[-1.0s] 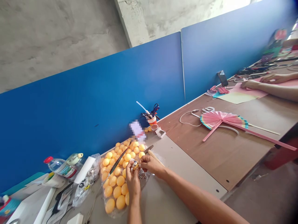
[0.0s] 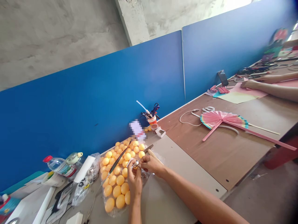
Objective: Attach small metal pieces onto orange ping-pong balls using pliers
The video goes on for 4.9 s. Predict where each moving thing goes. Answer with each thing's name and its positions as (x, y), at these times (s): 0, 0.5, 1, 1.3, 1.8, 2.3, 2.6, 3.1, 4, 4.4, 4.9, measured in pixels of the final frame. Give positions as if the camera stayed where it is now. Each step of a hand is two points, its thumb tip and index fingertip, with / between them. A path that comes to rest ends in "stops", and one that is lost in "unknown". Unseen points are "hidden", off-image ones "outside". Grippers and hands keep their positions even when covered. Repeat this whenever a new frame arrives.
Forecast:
right hand: (140, 167)/(141, 167) (140, 166)/(141, 166) (137, 166)/(142, 165) (137, 166)/(141, 165) (138, 166)/(142, 165) (140, 166)/(142, 165) (139, 166)/(142, 165) (139, 166)/(143, 166) (138, 164)/(144, 161) (141, 161)/(144, 159) (140, 159)/(144, 159)

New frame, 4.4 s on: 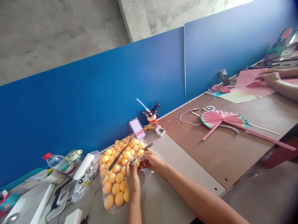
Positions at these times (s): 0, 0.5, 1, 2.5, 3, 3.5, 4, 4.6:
orange ping-pong ball with metal studs: (136, 163) (134, 162) (134, 162) hidden (128, 164) (127, 165) (126, 167) (126, 168)
wooden-handled hammer: (150, 149) (150, 149) (150, 149) (164, 165) (161, 174) (153, 173) (151, 178) (156, 176)
right hand: (140, 159)/(144, 157) (139, 157)/(143, 157) (140, 157)/(143, 157) (151, 150)/(150, 151) (142, 155)/(143, 153) (140, 164)/(142, 162) (139, 163)/(142, 162) (139, 160)/(141, 159)

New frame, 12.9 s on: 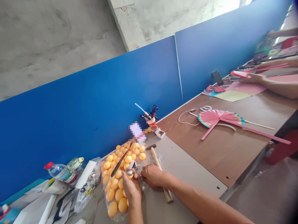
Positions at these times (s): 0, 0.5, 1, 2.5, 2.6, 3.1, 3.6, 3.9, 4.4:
orange ping-pong ball with metal studs: hidden (131, 173) (133, 171) (134, 167) (134, 167) (135, 167) stops
right hand: (146, 180)/(145, 180) (146, 172)/(142, 173) (142, 170)/(141, 169) (139, 163)/(142, 164) (139, 163)/(142, 164) (140, 163)/(141, 164) (139, 165)/(140, 165) stops

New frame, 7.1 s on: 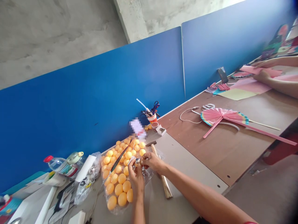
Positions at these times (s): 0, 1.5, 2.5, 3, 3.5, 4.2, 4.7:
right hand: (141, 164)/(142, 164) (140, 158)/(144, 159) (138, 162)/(143, 164) (140, 164)/(143, 166) (148, 156)/(148, 156) (156, 155)/(153, 149) (147, 150)/(147, 145)

